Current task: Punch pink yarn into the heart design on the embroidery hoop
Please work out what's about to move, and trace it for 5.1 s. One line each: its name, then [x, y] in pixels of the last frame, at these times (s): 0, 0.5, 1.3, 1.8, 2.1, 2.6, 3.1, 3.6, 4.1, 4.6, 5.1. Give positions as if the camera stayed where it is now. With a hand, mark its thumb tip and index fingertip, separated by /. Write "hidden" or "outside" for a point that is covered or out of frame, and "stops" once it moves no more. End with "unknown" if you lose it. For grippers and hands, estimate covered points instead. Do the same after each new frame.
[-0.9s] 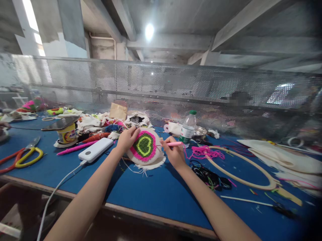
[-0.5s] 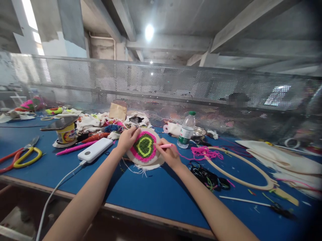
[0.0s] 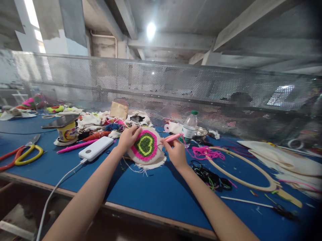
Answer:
embroidery hoop with heart design: [146, 146] [146, 146] [146, 146] [147, 147] [147, 146] [147, 146] [146, 146] [146, 146] [149, 148] [148, 153] [149, 157]
pink punch needle: [170, 139] [171, 139] [163, 148] [173, 141] [172, 144] [174, 142] [171, 143] [168, 148] [176, 144] [174, 145] [180, 153]
left hand: [141, 129]/[137, 136] [141, 129]/[137, 136] [141, 130]/[137, 135] [141, 130]/[139, 135] [141, 130]/[138, 135] [141, 130]/[137, 136] [141, 130]/[137, 136] [142, 130]/[137, 136] [147, 133]/[147, 135] [144, 135]/[144, 138] [146, 138]/[144, 142]
right hand: [162, 141]/[163, 142] [164, 140]/[163, 143] [155, 147]/[157, 150] [163, 140]/[166, 145] [163, 142]/[166, 147] [164, 140]/[167, 145] [161, 141]/[164, 147] [157, 142]/[162, 149] [161, 139]/[165, 147] [163, 142]/[161, 149] [168, 146]/[162, 135]

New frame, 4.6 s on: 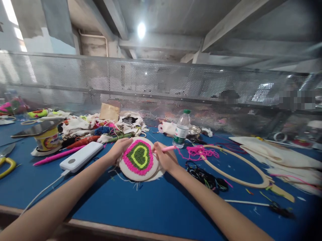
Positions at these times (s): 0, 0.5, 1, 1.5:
pink punch needle: [168, 149] [174, 158] [175, 154] [174, 157]
left hand: [135, 139]/[135, 143] [136, 143]/[135, 147] [137, 147]/[138, 145] [135, 147]/[137, 146]
right hand: [155, 146]/[153, 154] [161, 151]/[154, 139] [162, 148]/[155, 142] [160, 150]/[153, 140]

